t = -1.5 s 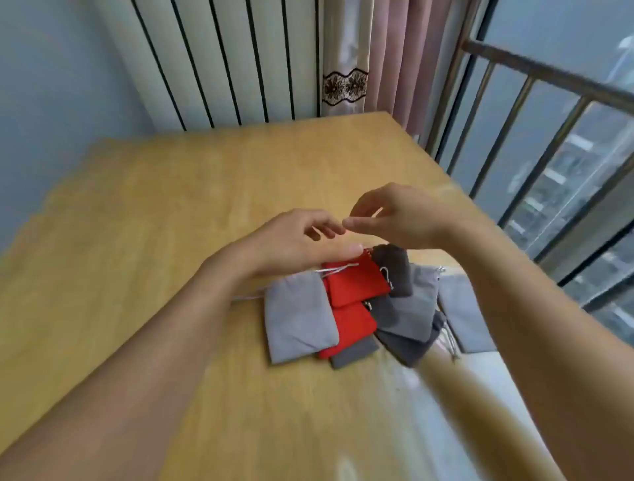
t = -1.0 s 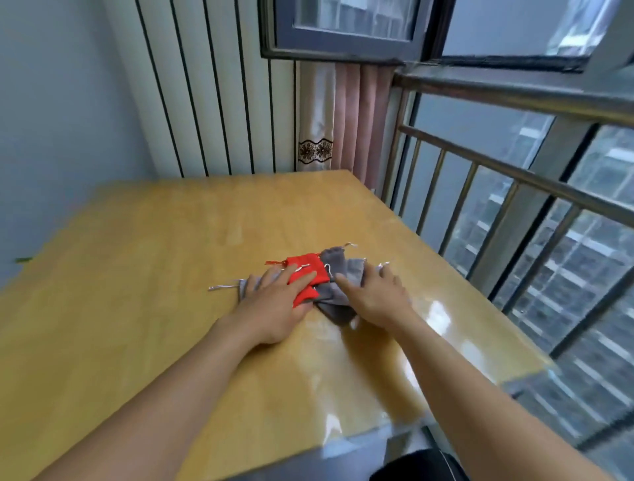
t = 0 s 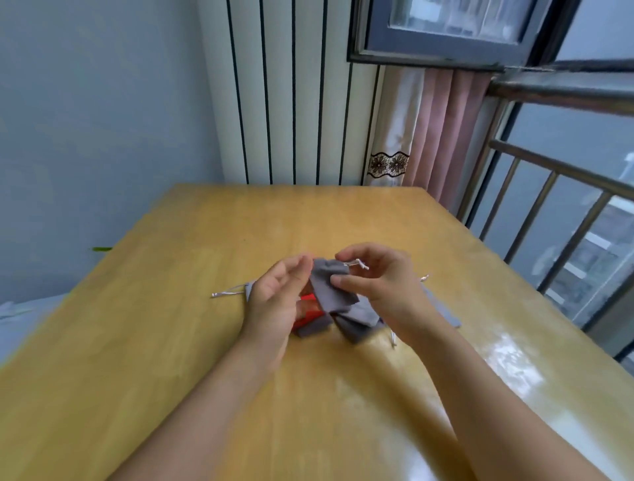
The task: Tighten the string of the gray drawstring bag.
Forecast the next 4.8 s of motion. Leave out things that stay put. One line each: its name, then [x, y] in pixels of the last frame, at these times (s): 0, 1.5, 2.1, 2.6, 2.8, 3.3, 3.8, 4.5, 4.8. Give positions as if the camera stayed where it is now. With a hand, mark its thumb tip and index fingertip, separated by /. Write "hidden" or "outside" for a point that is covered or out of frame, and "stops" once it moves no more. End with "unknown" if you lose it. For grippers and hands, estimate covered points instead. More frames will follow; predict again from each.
small dark gray drawstring bag: [332, 285] [322, 300] [323, 311] [321, 306] [324, 321] [351, 330] [337, 314] [338, 323] [330, 331]
left hand: [313, 260]/[318, 261] [280, 249]/[283, 263] [302, 254]/[317, 261] [306, 260]/[311, 254] [319, 261]/[330, 262] [340, 280]/[346, 289] [324, 266]/[330, 280] [338, 290]/[341, 283] [339, 286]/[343, 280]
right hand: [335, 283]/[341, 262] [361, 252]/[376, 267] [351, 251]/[353, 275] [342, 264]/[336, 258] [341, 265]/[339, 263] [336, 272]/[329, 271] [343, 282]/[338, 270] [334, 296]/[339, 293] [337, 298]/[325, 296]

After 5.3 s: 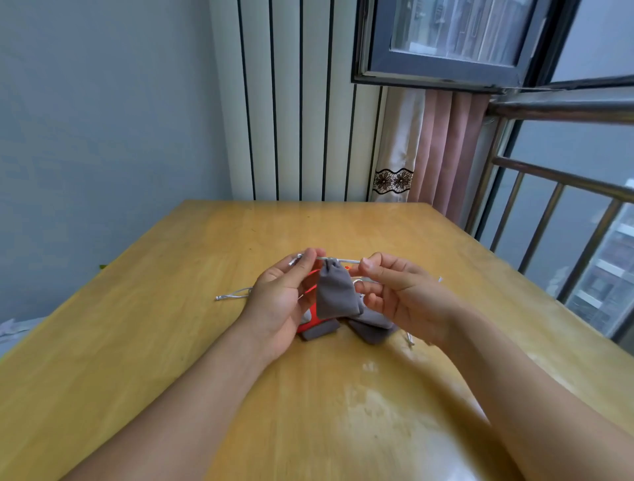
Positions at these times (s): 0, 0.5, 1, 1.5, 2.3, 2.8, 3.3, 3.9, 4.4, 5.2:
small dark gray drawstring bag: [336, 293] [339, 243] [336, 308] [338, 301] [325, 316] [329, 310] [332, 312] [317, 323] [316, 339] [318, 311]
left hand: [316, 250]/[326, 255] [308, 240]/[317, 256] [317, 263]/[329, 268] [328, 281]/[325, 295] [336, 276]/[342, 299] [322, 280]/[333, 282] [326, 276]/[323, 306] [335, 280]/[338, 285] [335, 305]/[344, 313] [325, 280]/[325, 266]
right hand: [362, 265]/[363, 272] [365, 245]/[380, 257] [331, 295]/[344, 298] [344, 289]/[348, 292] [338, 298]/[350, 309] [345, 293]/[347, 298] [345, 294]/[347, 299] [340, 290]/[341, 281] [343, 312]/[348, 311] [356, 283]/[349, 278]

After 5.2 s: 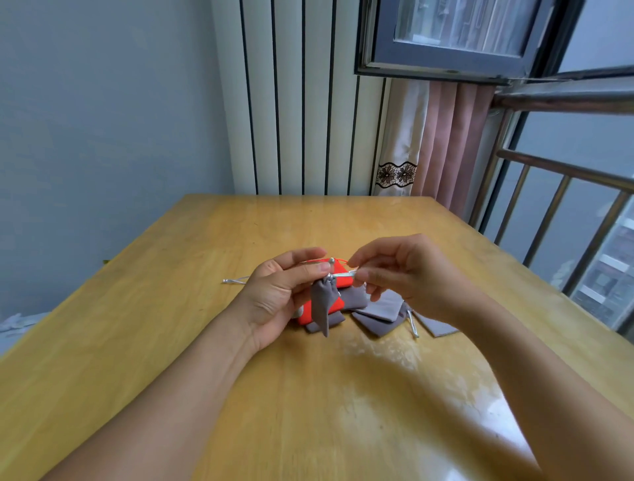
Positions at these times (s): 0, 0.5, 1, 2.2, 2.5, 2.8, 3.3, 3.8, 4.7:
small dark gray drawstring bag: [323, 303] [337, 325] [339, 311] [334, 313] [332, 316] [330, 320] [332, 312] [336, 292] [342, 306]
left hand: [329, 272]/[329, 258] [353, 298]/[349, 273] [347, 276]/[348, 265] [344, 277]/[337, 259] [345, 278]/[337, 269] [345, 285]/[341, 275] [347, 286]/[350, 279] [329, 264]/[332, 269] [332, 268]/[340, 277]
right hand: [361, 275]/[354, 270] [347, 285]/[350, 280] [354, 274]/[347, 270] [355, 264]/[346, 280] [348, 275]/[337, 289] [346, 280]/[341, 289] [347, 285]/[341, 288] [355, 266]/[354, 271] [350, 267]/[351, 285]

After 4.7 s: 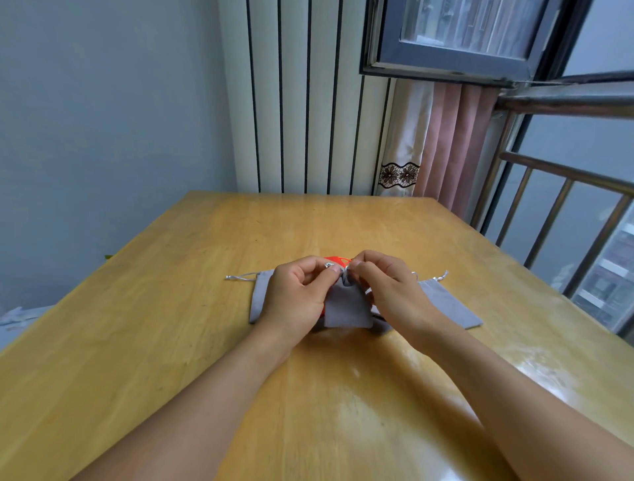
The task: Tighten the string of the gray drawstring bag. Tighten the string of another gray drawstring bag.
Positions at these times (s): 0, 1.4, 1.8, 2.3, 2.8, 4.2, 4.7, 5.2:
small dark gray drawstring bag: [347, 303] [194, 267] [182, 281] stops
small dark gray drawstring bag: hidden [365, 276] [389, 244] [328, 261] [335, 277] [328, 265] [334, 257] [328, 290]
large light gray drawstring bag: [262, 296] [262, 296] [284, 294] [335, 302] stops
left hand: [336, 266]/[344, 275] [196, 272]/[189, 263] [277, 283]/[264, 291] [335, 267]/[334, 262] [327, 271]/[325, 262] [278, 229]/[282, 252] [292, 233]/[294, 253] [322, 252]/[323, 237]
right hand: [353, 265]/[354, 283] [380, 292]/[374, 280] [404, 242]/[398, 246] [336, 276]/[324, 269] [358, 256]/[356, 260] [369, 243]/[374, 272] [370, 235]/[385, 259] [352, 263]/[346, 244]

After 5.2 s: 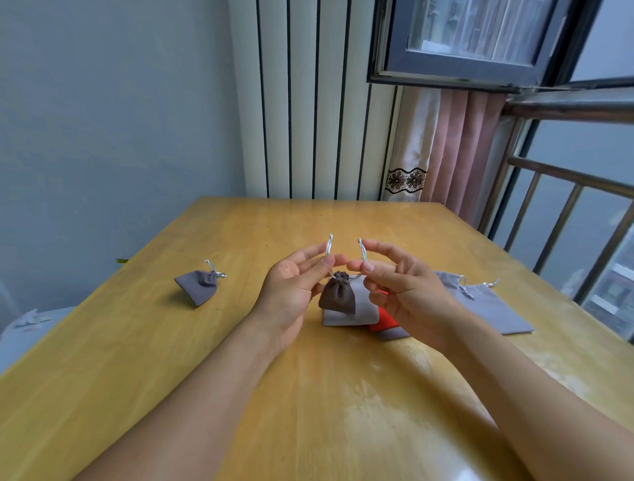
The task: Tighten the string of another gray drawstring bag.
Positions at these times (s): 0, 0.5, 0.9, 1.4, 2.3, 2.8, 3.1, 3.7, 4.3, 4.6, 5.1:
small dark gray drawstring bag: [338, 295] [357, 324] [357, 319] [339, 313] [347, 317] [336, 318] [344, 311] [359, 314] [347, 265] [340, 294] [343, 306]
left hand: [332, 258]/[333, 243] [353, 271]/[360, 288] [349, 267]/[350, 294] [348, 273]/[348, 270] [347, 278]/[346, 268] [346, 274]/[345, 259] [344, 272]/[345, 263] [345, 276]/[346, 267] [320, 244]/[332, 261] [317, 238]/[318, 258] [326, 242]/[327, 263]
right hand: [362, 269]/[355, 250] [356, 274]/[351, 273] [365, 264]/[353, 259] [347, 289]/[342, 278] [350, 291]/[344, 274] [346, 286]/[335, 290] [354, 276]/[353, 278] [352, 276]/[359, 278] [378, 244]/[387, 264] [372, 245]/[388, 261] [367, 247]/[385, 267]

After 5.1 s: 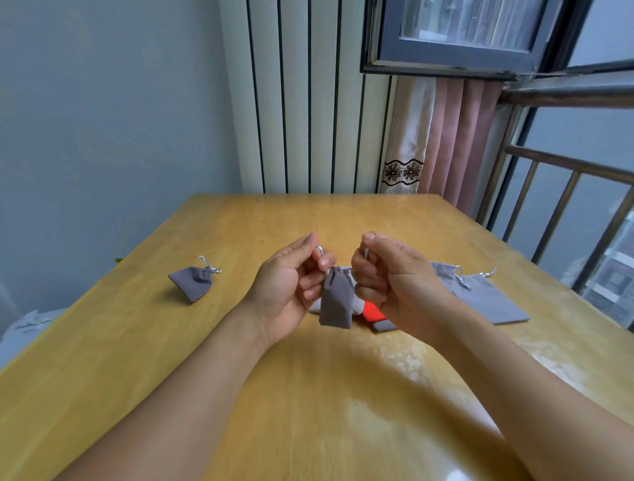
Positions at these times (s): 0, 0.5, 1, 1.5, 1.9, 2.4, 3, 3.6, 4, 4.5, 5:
small dark gray drawstring bag: [337, 299] [347, 319] [344, 313] [328, 298] [322, 292] [317, 310] [319, 304] [322, 299] [324, 293] [316, 289] [344, 312]
left hand: [319, 234]/[319, 256] [332, 268]/[330, 257] [332, 285]/[334, 290] [339, 265]/[346, 284] [334, 258]/[345, 269] [343, 278]/[347, 286] [339, 276]/[350, 280] [342, 271]/[343, 267] [343, 260]/[344, 260] [336, 257]/[327, 241] [360, 287]/[356, 262]
right hand: [360, 238]/[378, 258] [339, 282]/[349, 293] [336, 285]/[351, 302] [340, 280]/[354, 292] [345, 271]/[350, 287] [345, 286]/[342, 274] [351, 275]/[356, 281] [350, 263]/[348, 261] [350, 258]/[348, 263] [363, 272]/[355, 266] [352, 272]/[356, 267]

